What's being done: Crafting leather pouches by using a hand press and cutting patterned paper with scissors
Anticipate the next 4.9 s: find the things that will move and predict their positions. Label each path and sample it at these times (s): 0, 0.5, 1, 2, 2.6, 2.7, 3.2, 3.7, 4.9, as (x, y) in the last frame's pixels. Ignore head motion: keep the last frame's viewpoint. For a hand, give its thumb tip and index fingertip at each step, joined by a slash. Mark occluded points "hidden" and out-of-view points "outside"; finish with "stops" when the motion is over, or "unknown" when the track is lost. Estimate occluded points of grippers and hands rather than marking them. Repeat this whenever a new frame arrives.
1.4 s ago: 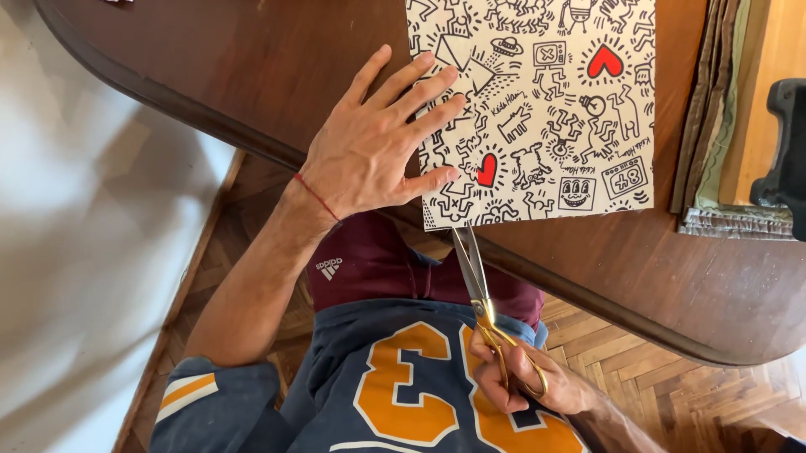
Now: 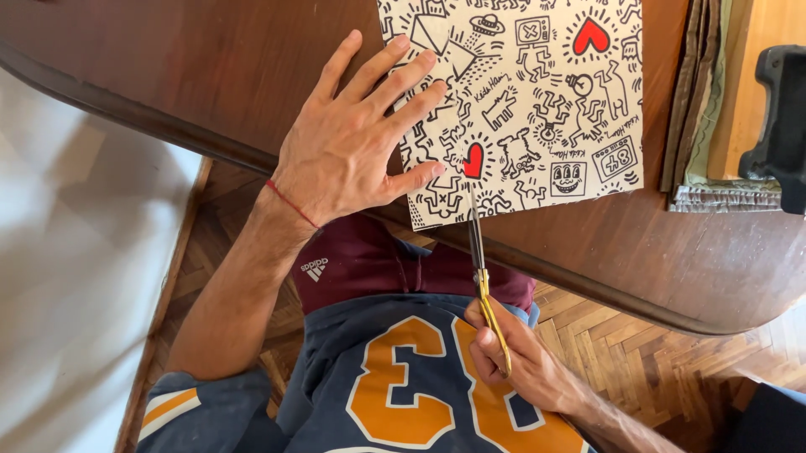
gold-handled scissors: (482, 282) (481, 276) (483, 280) (481, 270) (485, 266) (483, 265) (484, 252) (482, 236) (480, 197)
white doodle-patterned sheet with red hearts: (519, 86) (516, 83) (515, 83) (505, 65) (493, 60) stops
left hand: (450, 170)/(442, 86) (451, 166)/(441, 82) (448, 169)/(441, 85) (431, 157)/(423, 70) (466, 208)/(469, 207) (463, 203)/(467, 205) (459, 219)/(469, 212) (464, 211)/(467, 212) (475, 236)/(482, 207)
right hand: (482, 332)/(489, 346) (481, 327)/(486, 341) (477, 331)/(490, 345) (478, 318)/(490, 334) (484, 311)/(489, 333) (486, 306)/(488, 327) (483, 295)/(487, 318) (484, 277)/(493, 306) (487, 233)/(453, 263)

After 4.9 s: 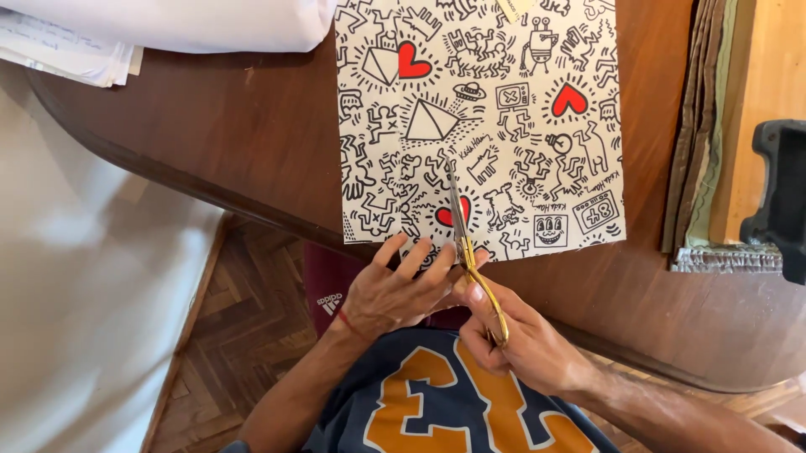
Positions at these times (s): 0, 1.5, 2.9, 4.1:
gold-handled scissors: (466, 252) (463, 211) (459, 165) (452, 85)
left hand: (463, 285)/(471, 258) (466, 292)/(463, 257) (484, 299)/(466, 259) (484, 297)/(474, 254)
right hand: (472, 289)/(440, 313) (462, 262)/(440, 273) (459, 207)/(439, 226) (453, 125)/(445, 161)

